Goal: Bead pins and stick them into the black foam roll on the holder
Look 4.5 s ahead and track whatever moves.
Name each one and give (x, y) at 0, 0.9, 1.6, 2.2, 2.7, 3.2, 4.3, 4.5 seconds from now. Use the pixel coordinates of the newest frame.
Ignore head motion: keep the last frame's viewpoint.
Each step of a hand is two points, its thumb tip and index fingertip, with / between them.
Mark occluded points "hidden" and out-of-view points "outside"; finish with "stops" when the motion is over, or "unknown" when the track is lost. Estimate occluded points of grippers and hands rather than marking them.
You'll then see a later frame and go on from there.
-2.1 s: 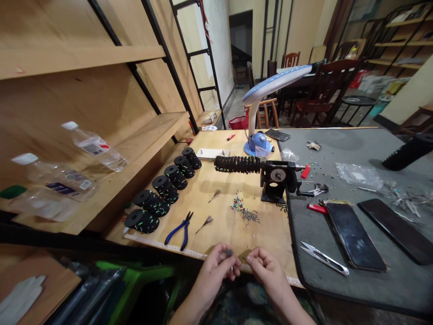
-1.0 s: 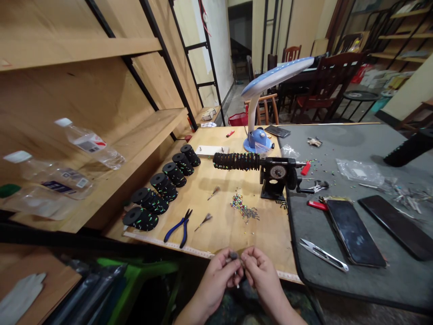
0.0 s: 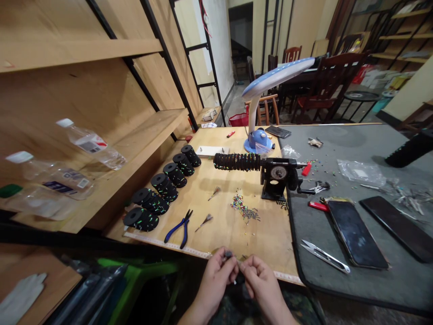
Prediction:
small grey bundle of metal pins: (228, 255) (231, 257) (235, 261) (231, 263) (228, 263) (224, 250) stops
left hand: (240, 255)/(232, 263) (244, 257)/(236, 266) (248, 261)/(240, 269) (242, 267)/(235, 271) (240, 266)/(238, 269) (232, 248)/(235, 249) (242, 250)/(238, 260) (242, 251)/(238, 261)
right hand: (241, 259)/(244, 273) (242, 256)/(242, 264) (242, 254)/(242, 262) (244, 251)/(245, 260) (242, 255)/(243, 262) (237, 262)/(243, 273) (250, 260)/(250, 271) (260, 249)/(255, 245)

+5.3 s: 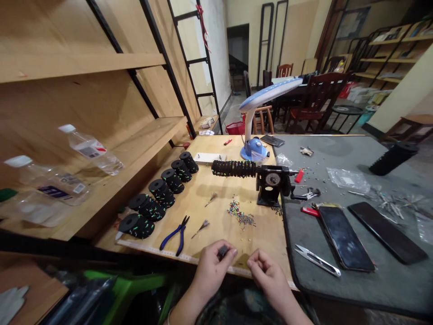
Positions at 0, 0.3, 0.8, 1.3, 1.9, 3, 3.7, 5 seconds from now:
small grey bundle of metal pins: (223, 251) (230, 231) (229, 231) (263, 217) hidden (268, 222) (244, 247) (238, 246)
left hand: (237, 249)/(236, 257) (238, 232)/(239, 233) (237, 234)/(237, 231) (267, 220)/(269, 221) (282, 217)/(278, 213) (278, 230)/(277, 228) (253, 248)/(253, 251) (248, 247)/(248, 251)
right hand: (246, 258)/(252, 269) (265, 248)/(265, 258) (270, 248)/(269, 257) (274, 249)/(271, 257) (280, 253)/(275, 261) (282, 253)/(277, 261) (260, 260)/(258, 271) (250, 256)/(250, 270)

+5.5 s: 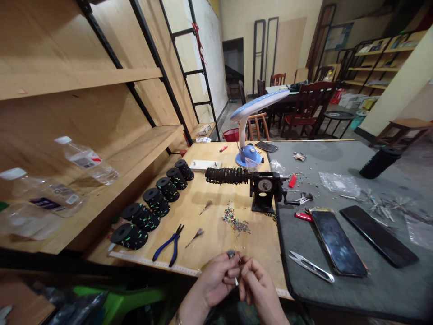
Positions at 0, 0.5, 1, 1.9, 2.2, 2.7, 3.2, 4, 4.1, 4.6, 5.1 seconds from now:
small grey bundle of metal pins: (231, 254) (230, 254) (225, 256) (135, 253) (150, 246) (171, 232) (159, 233) (195, 269) (193, 271) (194, 269) (215, 276)
left hand: (240, 256)/(242, 260) (243, 257)/(243, 258) (242, 257)/(240, 262) (148, 255)/(148, 261) (168, 247)/(165, 250) (187, 231)/(184, 233) (176, 235)/(170, 236) (209, 265)/(209, 274) (207, 264)/(207, 276) (210, 266)/(207, 273) (226, 279)/(222, 283)
right hand: (242, 264)/(243, 278) (243, 263)/(243, 274) (240, 260)/(241, 269) (213, 242)/(208, 246) (219, 239)/(213, 241) (209, 261)/(199, 251) (214, 251)/(209, 253) (224, 261)/(218, 247) (214, 272)/(207, 252) (212, 280)/(216, 290) (233, 271)/(236, 282)

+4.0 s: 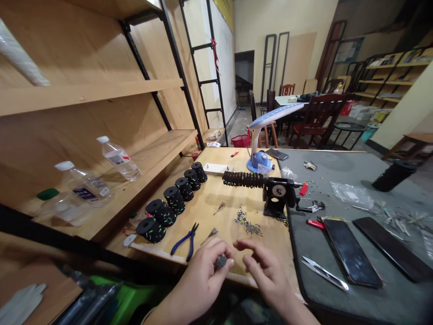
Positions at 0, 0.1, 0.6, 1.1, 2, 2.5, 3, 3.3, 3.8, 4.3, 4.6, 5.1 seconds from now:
small grey bundle of metal pins: (221, 261) (219, 262) (217, 262) (234, 272) (239, 278) (234, 275) (231, 272) (231, 272) (235, 279) (238, 281) (239, 283) (237, 278)
left hand: (233, 259)/(233, 266) (231, 257)/(232, 268) (231, 261)/(228, 267) (245, 275)/(239, 280) (248, 282)/(244, 291) (248, 275)/(240, 287) (243, 272)/(236, 281) (243, 273)/(237, 280) (241, 282)/(240, 288) (241, 282)/(242, 289) (244, 285)/(242, 293) (246, 282)/(242, 289)
right hand: (245, 257)/(238, 244) (238, 264)/(229, 247) (234, 274)/(236, 285) (251, 269)/(252, 281) (246, 271)/(245, 281) (247, 270)/(247, 283) (243, 276)/(245, 294) (242, 275)/(244, 293) (244, 273)/(245, 287) (244, 273)/(244, 282) (243, 272)/(246, 283) (247, 269)/(247, 281)

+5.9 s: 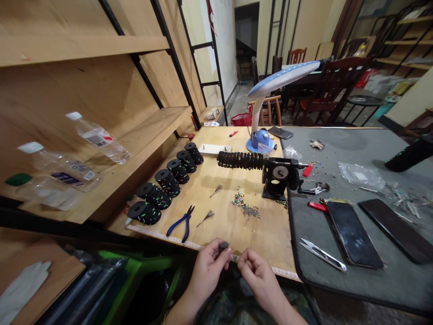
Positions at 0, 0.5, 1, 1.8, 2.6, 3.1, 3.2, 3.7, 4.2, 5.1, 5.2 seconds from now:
small grey bundle of metal pins: (223, 246) (222, 248) (225, 256) (226, 255) (225, 254) (224, 254) (224, 254) (226, 256) stops
left hand: (233, 247)/(230, 254) (232, 250)/(229, 257) (237, 259)/(233, 266) (239, 263)/(237, 268) (238, 258)/(236, 262) (237, 258)/(235, 262) (237, 257)/(235, 263) (240, 259)/(237, 266) stops
right hand: (235, 260)/(243, 270) (242, 256)/(246, 265) (242, 257)/(243, 263) (242, 257)/(239, 260) (241, 264)/(246, 272) (239, 264)/(243, 271) (238, 265)/(244, 271) (237, 259)/(241, 269) (236, 258)/(236, 261) (244, 250)/(245, 257) (243, 251)/(244, 258)

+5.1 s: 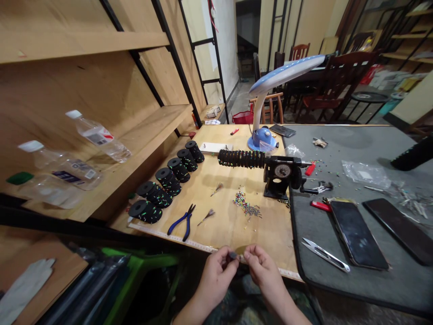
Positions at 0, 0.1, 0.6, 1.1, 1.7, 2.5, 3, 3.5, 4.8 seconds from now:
small grey bundle of metal pins: (232, 255) (230, 256) (222, 246) (201, 227) (215, 239) (188, 222) (194, 235) (209, 255) (229, 243)
left hand: (241, 259)/(237, 265) (241, 259)/(239, 265) (231, 244)/(234, 248) (214, 223)/(217, 222) (232, 236)/(232, 242) (206, 219)/(207, 223) (210, 230)/(210, 235) (223, 253)/(227, 260) (235, 245)/(232, 247)
right hand: (245, 250)/(247, 257) (244, 251)/(245, 257) (238, 257)/(243, 266) (242, 259)/(250, 267) (232, 247)/(238, 258) (240, 233)/(239, 238) (247, 235)/(240, 230) (221, 256)/(221, 253) (248, 250)/(248, 259)

